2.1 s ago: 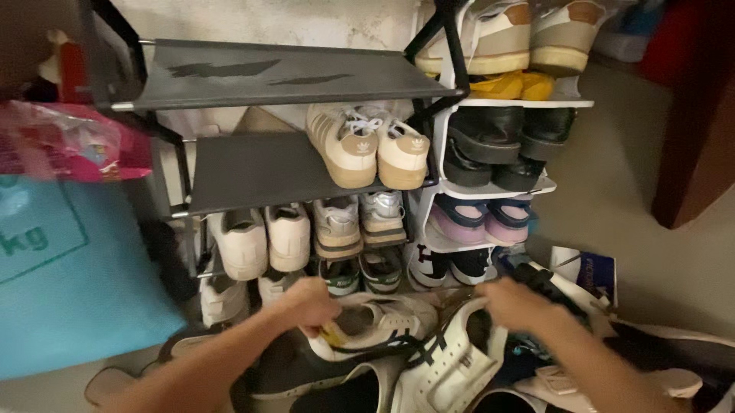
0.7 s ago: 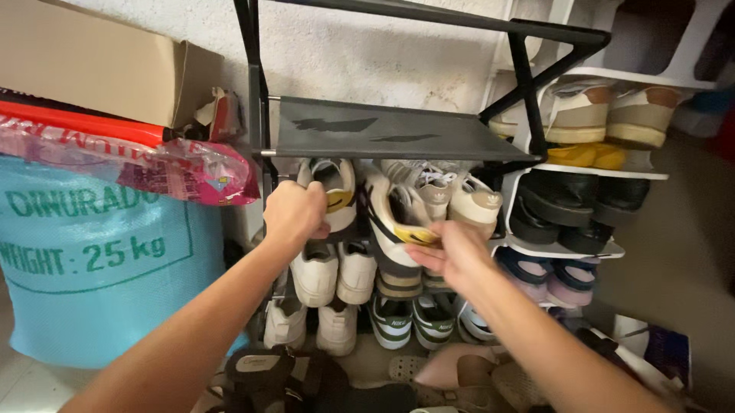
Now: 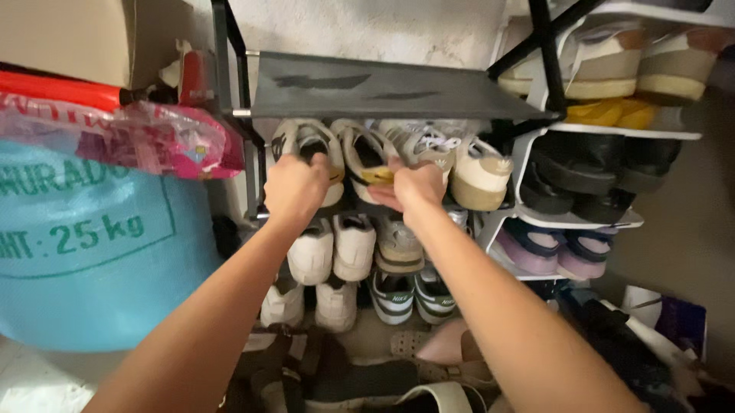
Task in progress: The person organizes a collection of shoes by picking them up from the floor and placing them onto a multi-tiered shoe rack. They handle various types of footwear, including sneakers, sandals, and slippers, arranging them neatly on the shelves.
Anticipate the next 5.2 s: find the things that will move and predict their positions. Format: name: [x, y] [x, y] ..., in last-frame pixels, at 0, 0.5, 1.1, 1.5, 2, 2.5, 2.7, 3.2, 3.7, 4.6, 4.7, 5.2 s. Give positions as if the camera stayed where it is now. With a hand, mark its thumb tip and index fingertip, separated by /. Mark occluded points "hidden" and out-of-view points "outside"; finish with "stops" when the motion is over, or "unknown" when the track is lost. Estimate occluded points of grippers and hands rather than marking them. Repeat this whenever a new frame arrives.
navy wedge flip-flop with floral strap: hidden [593, 401] [593, 401] [593, 401] [593, 401] [593, 401] [593, 401] [591, 402] [559, 377] [545, 323] [573, 320] [632, 352]
navy wedge flip-flop with floral strap: hidden hidden [621, 366] [621, 366] [621, 366] [621, 366] [621, 366] [621, 366] [630, 383] [568, 384] [573, 394] outside
beige strappy high heel: outside outside outside outside outside [583, 334] [565, 342] [528, 338] stops
left hand: [320, 155]/[298, 166] [341, 170]/[318, 169] [481, 331]/[484, 308] [563, 408]/[555, 390] outside [578, 390]/[560, 346] [554, 378]/[552, 327] [526, 382]/[513, 384] [505, 342]/[501, 345] [507, 338]/[500, 337] [531, 345]/[524, 335] [562, 348]/[558, 342]
right hand: [391, 156]/[388, 171] [470, 231]/[461, 227] [686, 373]/[686, 361] outside outside outside outside [719, 409]/[715, 398] [651, 386]/[659, 377] [605, 407]/[598, 397] [616, 381]/[599, 384] [728, 380]/[706, 377]

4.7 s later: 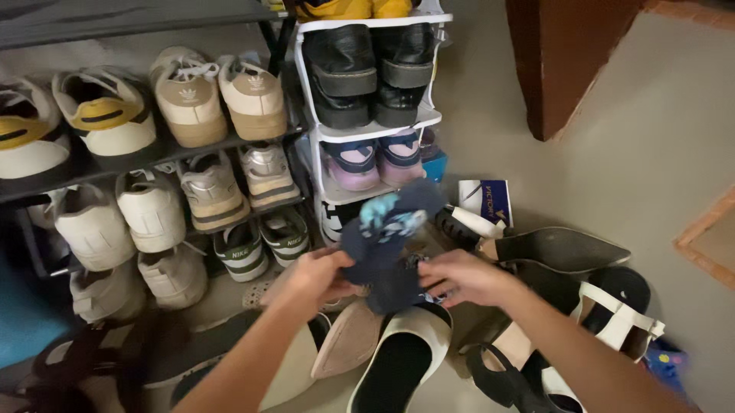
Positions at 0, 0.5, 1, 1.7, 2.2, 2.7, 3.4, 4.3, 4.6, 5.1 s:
navy wedge flip-flop with floral strap: [390, 227] [441, 238] [454, 235] [481, 204] [453, 197] [317, 147] [273, 93] [79, 83] [62, 72] [56, 61]
navy wedge flip-flop with floral strap: [399, 289] [423, 289] [423, 289] [422, 285] [394, 265] [200, 195] outside outside outside outside
left hand: [349, 259]/[350, 254] [378, 253]/[381, 250] [380, 238]/[383, 243] [398, 292]/[389, 294] [365, 249]/[373, 265] [216, 218]/[239, 248] [22, 135]/[103, 172] outside outside outside
right hand: [425, 266]/[422, 274] [500, 235]/[492, 239] [527, 230]/[516, 239] [528, 216]/[518, 218] [482, 221]/[468, 236] [384, 139]/[364, 183] [320, 72]/[317, 129] [61, 26]/[115, 85] [24, 10]/[91, 91] [28, 20]/[92, 93]

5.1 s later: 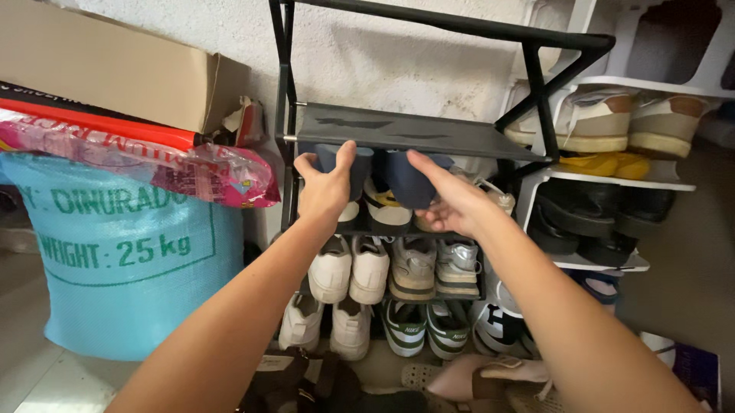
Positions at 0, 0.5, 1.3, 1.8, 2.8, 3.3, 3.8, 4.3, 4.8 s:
navy wedge flip-flop with floral strap: [411, 178] [406, 175] [403, 174] [403, 177] [431, 199] [436, 200] [577, 226] outside outside
navy wedge flip-flop with floral strap: [345, 168] [345, 163] [351, 168] [347, 171] [341, 181] [384, 209] [506, 259] [655, 129] [680, 79]
left hand: [349, 146]/[307, 156] [349, 141]/[305, 146] [350, 143]/[314, 151] [346, 147]/[313, 156] [346, 166]/[309, 171] [399, 230]/[362, 231] [540, 286]/[476, 293] [658, 129]/[596, 135] [676, 70]/[617, 93]
right hand: [413, 156]/[413, 195] [405, 149]/[405, 188] [410, 146]/[414, 170] [468, 200]/[464, 202] [463, 184]/[447, 190] [458, 186]/[439, 200] [651, 198]/[608, 220] outside outside

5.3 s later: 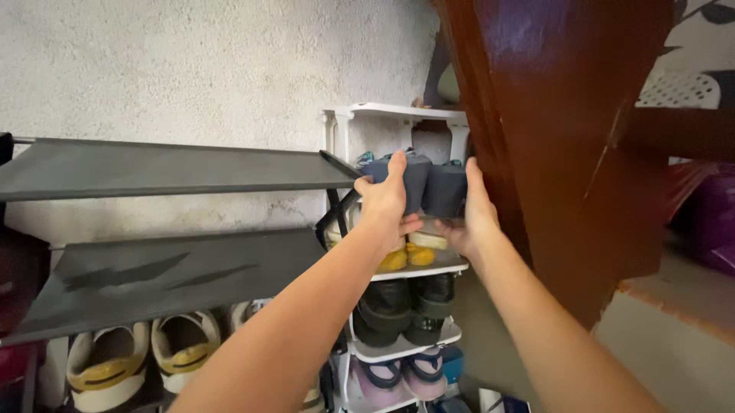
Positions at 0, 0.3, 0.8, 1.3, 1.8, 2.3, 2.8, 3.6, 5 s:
navy wedge flip-flop with floral strap: [446, 188] [448, 175] [440, 174] [428, 176] hidden hidden hidden hidden hidden
navy wedge flip-flop with floral strap: [400, 180] [395, 168] [385, 169] [377, 169] hidden hidden hidden hidden hidden
left hand: [401, 152]/[372, 177] [410, 195]/[372, 168] [408, 186]/[410, 161] [409, 186]/[402, 165] [424, 337]/[443, 291] outside outside outside outside
right hand: [472, 160]/[448, 181] [428, 195]/[468, 169] [436, 197]/[461, 149] [429, 209]/[456, 151] [435, 302]/[439, 273] outside outside outside outside

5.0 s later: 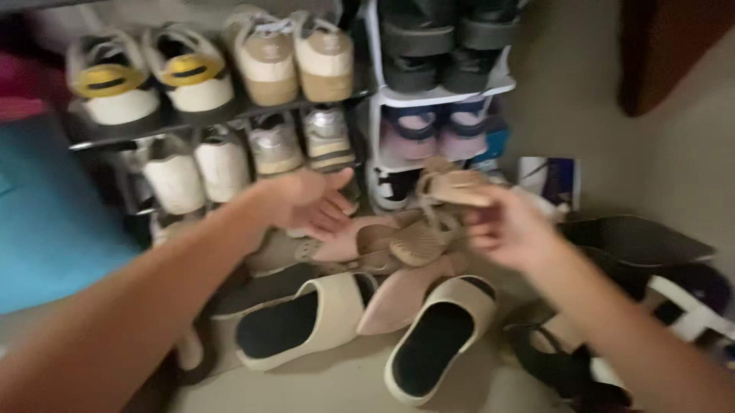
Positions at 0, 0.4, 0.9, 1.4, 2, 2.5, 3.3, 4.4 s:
beige strappy high heel: [454, 187] [425, 207] [425, 208] [431, 217] [399, 211] [399, 225] [381, 220] [355, 209]
beige strappy high heel: [632, 241] [632, 241] [632, 241] [596, 236] [550, 228] [483, 235] [494, 208] [449, 230]
left hand: [352, 171]/[352, 213] [432, 206]/[432, 242] [405, 207]/[415, 229] [409, 214]/[412, 234] [383, 217]/[386, 232] [384, 231]/[382, 255] [351, 196]/[338, 203] [381, 206]/[385, 213]
right hand: [478, 192]/[472, 204] [437, 222]/[433, 237] [593, 203]/[613, 222] [634, 243]/[665, 239] [552, 213]/[599, 219] [525, 229]/[530, 237] [534, 247]/[534, 224] [459, 236]/[460, 232]

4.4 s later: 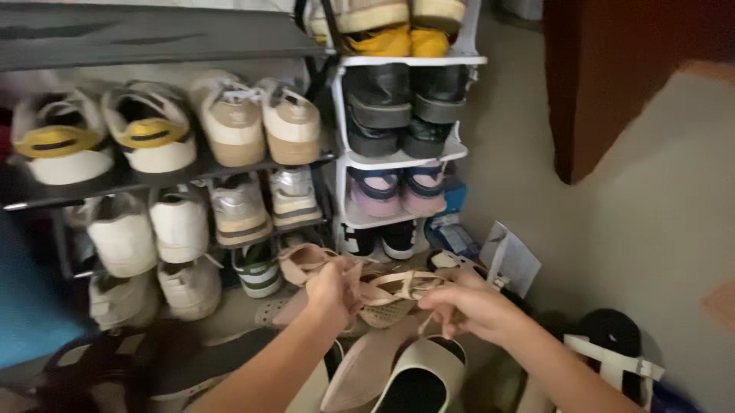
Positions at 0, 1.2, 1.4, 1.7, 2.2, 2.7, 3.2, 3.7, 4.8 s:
beige strappy high heel: [322, 270] [259, 146] [253, 142] [225, 74] [244, 21] [255, 41] [257, 42] [254, 42] [271, 49]
beige strappy high heel: [413, 287] [372, 111] [362, 95] [401, 6] outside [310, 37] [311, 29] [315, 50] [323, 50]
pink pointed slingback shoe: [310, 298] [310, 298] [310, 298] [310, 298] [310, 298] [310, 298] [310, 298] [310, 298] [328, 293]
pink pointed slingback shoe: [370, 367] hidden hidden hidden hidden hidden hidden hidden [353, 365]
left hand: [347, 261]/[352, 267] [160, 126]/[178, 134] [143, 115]/[166, 126] outside outside/[235, 9] [250, 12]/[267, 28] [258, 24]/[263, 45] [282, 54]/[273, 50] [308, 333]/[326, 310]
right hand: [423, 296]/[424, 288] [373, 103]/[406, 92] [361, 84]/[392, 69] outside outside [298, 17]/[319, 12] [298, 11]/[305, 11] [304, 54]/[332, 33] [350, 397]/[342, 363]

